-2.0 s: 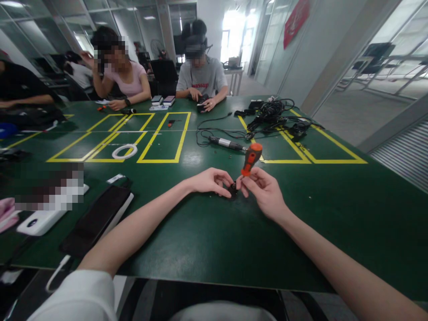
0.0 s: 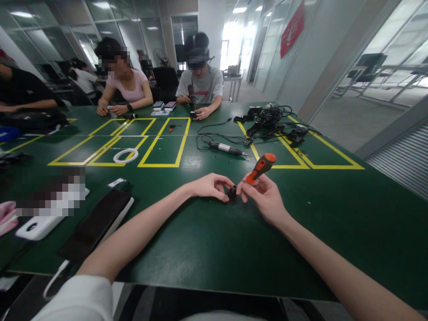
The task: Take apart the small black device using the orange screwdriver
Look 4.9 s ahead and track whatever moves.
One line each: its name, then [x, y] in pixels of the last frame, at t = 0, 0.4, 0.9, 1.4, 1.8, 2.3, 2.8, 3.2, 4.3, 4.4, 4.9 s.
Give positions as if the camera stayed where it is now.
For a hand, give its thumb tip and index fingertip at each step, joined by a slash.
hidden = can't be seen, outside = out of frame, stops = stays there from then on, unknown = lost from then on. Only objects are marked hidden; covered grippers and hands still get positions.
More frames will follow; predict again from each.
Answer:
left hand: [230, 205]/[235, 192] [232, 207]/[232, 195] [233, 208]/[232, 195] [233, 208]/[232, 195] [232, 207]/[233, 195] [232, 207]/[232, 195] [233, 208]/[230, 195] [233, 211]/[227, 194] [233, 207]/[231, 197] [233, 208]/[231, 197] [233, 210]/[225, 194]

